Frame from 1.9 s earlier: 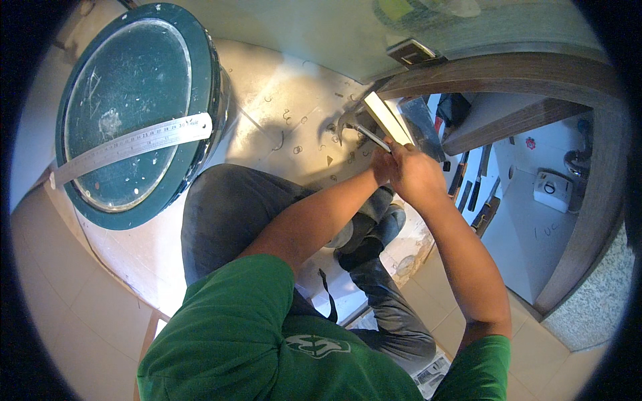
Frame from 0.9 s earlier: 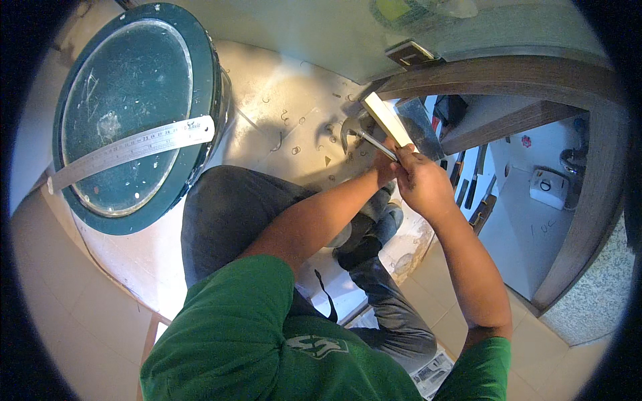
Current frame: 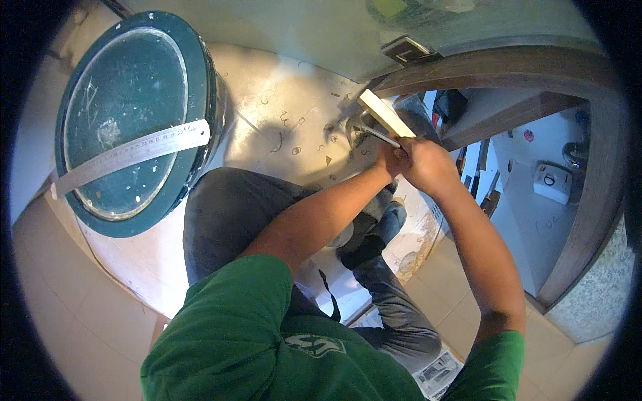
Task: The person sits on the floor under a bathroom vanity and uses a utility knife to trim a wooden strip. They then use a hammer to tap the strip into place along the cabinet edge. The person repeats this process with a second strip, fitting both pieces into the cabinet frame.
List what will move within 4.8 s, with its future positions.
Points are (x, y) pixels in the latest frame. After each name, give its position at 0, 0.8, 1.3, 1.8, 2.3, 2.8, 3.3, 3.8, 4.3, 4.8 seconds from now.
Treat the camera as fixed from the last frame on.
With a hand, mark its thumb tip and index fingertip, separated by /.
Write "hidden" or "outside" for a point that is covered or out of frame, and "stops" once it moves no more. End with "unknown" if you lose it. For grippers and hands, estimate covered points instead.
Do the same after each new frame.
claw hammer with teal handle: (383, 138) (378, 138) (381, 135) (380, 142) (390, 158) (440, 312) (418, 335) stops
wooden strip with white face: (391, 118) (386, 116) (386, 115) (386, 117) (388, 122) (359, 109) (354, 102) (351, 104) (350, 102) (341, 93)
left hand: (408, 152)/(414, 153) (408, 143)/(407, 144) (408, 144)/(406, 144) (408, 138)/(409, 139) (401, 132)/(397, 136) (367, 107)/(358, 101) (370, 97)/(355, 93) (362, 90)/(360, 93) (367, 93)/(351, 90) (357, 91)/(345, 83)
right hand: (397, 161)/(396, 147) (398, 157)/(399, 143) (397, 157)/(396, 144) (401, 159)/(402, 146) (405, 179)/(408, 170) (437, 325)/(435, 327) (413, 347)/(412, 349) stops

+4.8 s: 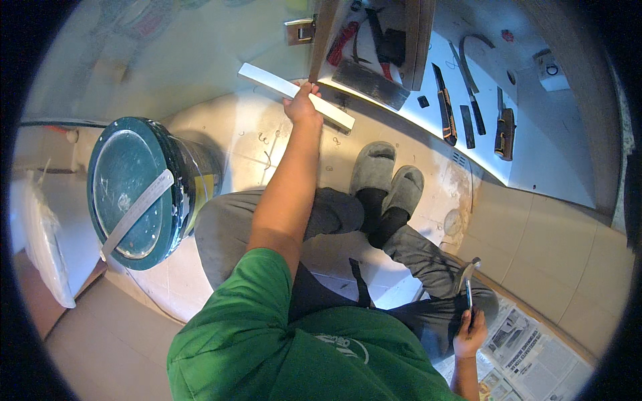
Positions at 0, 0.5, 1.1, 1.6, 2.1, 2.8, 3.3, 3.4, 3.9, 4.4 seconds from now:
claw hammer with teal handle: (469, 297) (469, 296) (469, 296) (463, 289) (431, 274) (429, 270) (434, 275) (432, 275) (433, 276) (429, 266)
wooden strip with white face: (298, 94) (301, 95) (306, 102) (288, 156) (288, 240) (179, 217) (205, 158) (267, 174) (412, 299) hidden
left hand: (309, 85)/(297, 84) (310, 84)/(299, 83) (314, 90)/(304, 90) (277, 131)/(289, 133) (284, 217)/(294, 214) (197, 233)/(184, 188) (216, 265)/(139, 157) (247, 277)/(185, 171) (386, 301)/(438, 287) unknown
right hand: (469, 312)/(470, 312) (470, 311)/(470, 312) (467, 309)/(468, 313) (459, 300)/(461, 301) (414, 272)/(416, 270) (414, 265)/(415, 263) (415, 268)/(416, 267) (415, 267)/(416, 266) (413, 266)/(415, 267) (408, 258)/(411, 258)

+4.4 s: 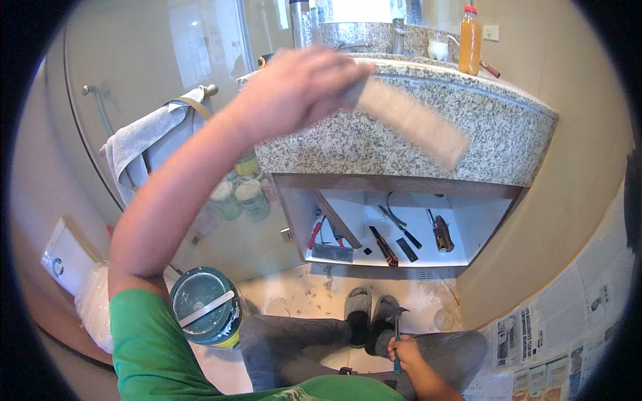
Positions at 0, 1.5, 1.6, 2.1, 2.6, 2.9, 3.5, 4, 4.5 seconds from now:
claw hammer with teal handle: (397, 336) (386, 338) (405, 336) (407, 251) (403, 240) (398, 240) stops
dark gray rectangular sharpening stone: (332, 253) (332, 253) (332, 253) (332, 253) (332, 253) (332, 253) (332, 253) (328, 257) (308, 286)
left hand: (340, 102)/(371, 70) (389, 106)/(394, 59) (365, 190)/(377, 161) (288, 319)/(280, 309) (288, 317)/(281, 309) (289, 318)/(280, 312) (289, 318)/(282, 312) (289, 316)/(281, 312) (310, 285)/(314, 283)
right hand: (390, 344)/(391, 343) (386, 344)/(386, 342) (395, 342)/(396, 340) (409, 269)/(412, 264) (406, 249)/(409, 248) (401, 245)/(405, 245) (364, 258)/(365, 246) (344, 274)/(348, 255) (319, 310)/(331, 300)

